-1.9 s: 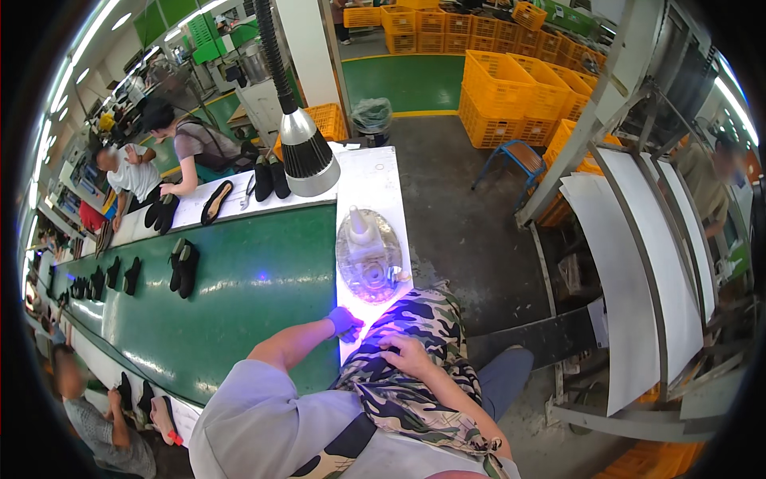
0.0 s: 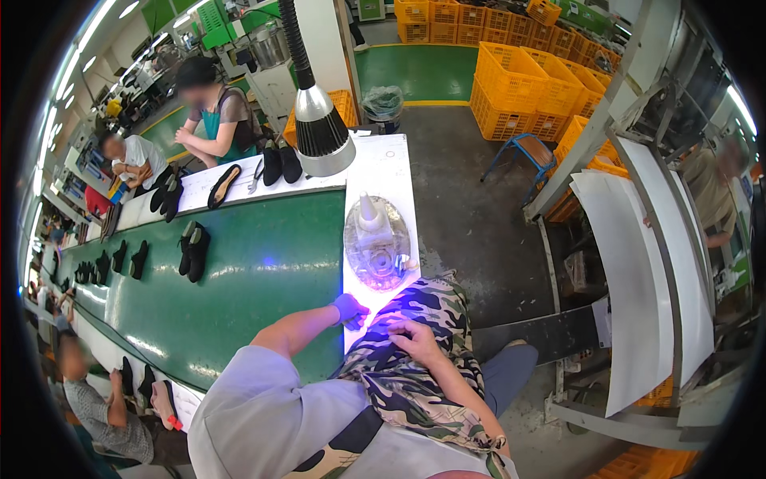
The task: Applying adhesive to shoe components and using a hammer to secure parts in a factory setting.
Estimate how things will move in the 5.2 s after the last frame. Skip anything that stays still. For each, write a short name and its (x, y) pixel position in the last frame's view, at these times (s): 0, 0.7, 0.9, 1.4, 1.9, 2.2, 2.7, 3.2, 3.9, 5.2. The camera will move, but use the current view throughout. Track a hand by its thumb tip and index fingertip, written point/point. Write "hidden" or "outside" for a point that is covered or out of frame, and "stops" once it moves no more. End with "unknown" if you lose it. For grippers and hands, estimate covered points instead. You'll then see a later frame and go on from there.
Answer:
right hand: (393, 339)/(392, 330) (406, 326)/(402, 318) (408, 324)/(404, 317) (413, 321)/(409, 313) (407, 326)/(405, 319) (407, 323)/(409, 326) (423, 322)/(425, 323) (416, 340)/(415, 335) (381, 348)/(382, 337) (392, 339)/(388, 334)

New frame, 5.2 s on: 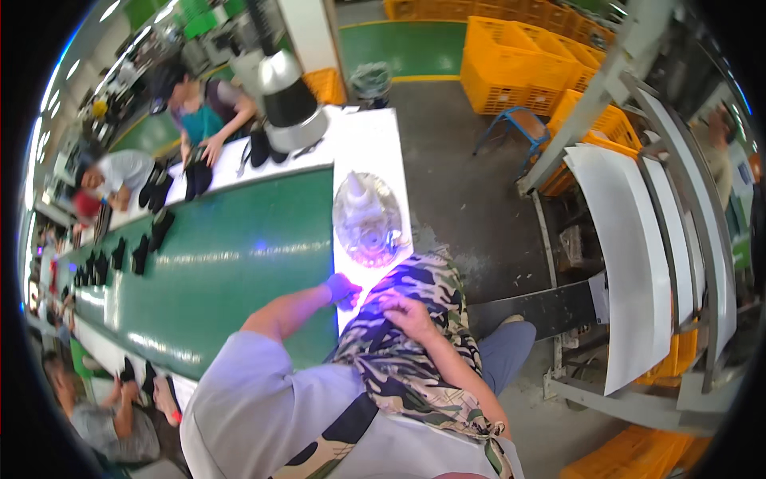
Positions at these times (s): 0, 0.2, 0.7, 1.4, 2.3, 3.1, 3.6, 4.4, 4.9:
hammer with wooden handle: (304, 147) (304, 147) (304, 147) (321, 144) (225, 237) (212, 276) (222, 267) (258, 280) (258, 270)
left hand: (362, 289)/(357, 297) (365, 290)/(360, 296) (318, 222)/(316, 222) (336, 161)/(335, 161) (233, 238)/(243, 238) (223, 278)/(228, 286) (234, 270)/(244, 279) (275, 281)/(282, 293) (273, 274)/(284, 284)
right hand: (386, 318)/(382, 313) (389, 315)/(386, 310) (405, 318)/(399, 313) (400, 295)/(398, 292) (262, 254)/(262, 237) (364, 282)/(359, 271) (361, 283)/(357, 272) (376, 295)/(371, 287) (375, 291)/(371, 285)

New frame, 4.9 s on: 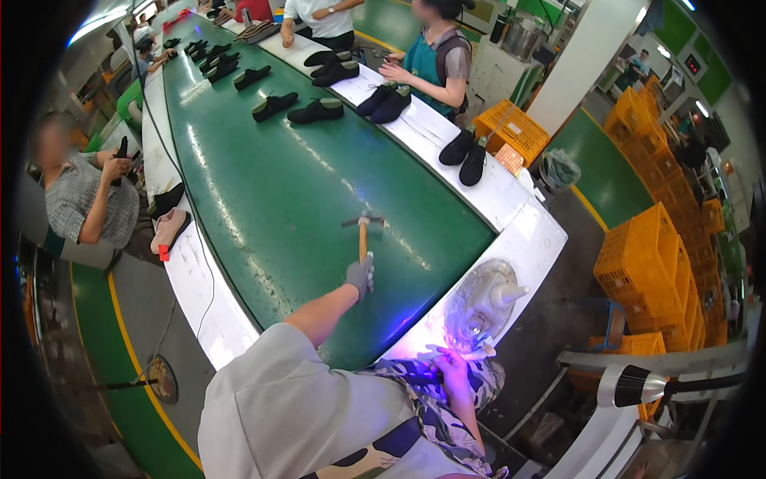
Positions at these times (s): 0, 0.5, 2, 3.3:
hammer with wooden handle: (363, 244) (366, 195) (469, 224) (519, 226)
left hand: (368, 255)/(368, 270) (374, 209)/(369, 221) (476, 228)/(470, 239) (369, 277)/(365, 281)

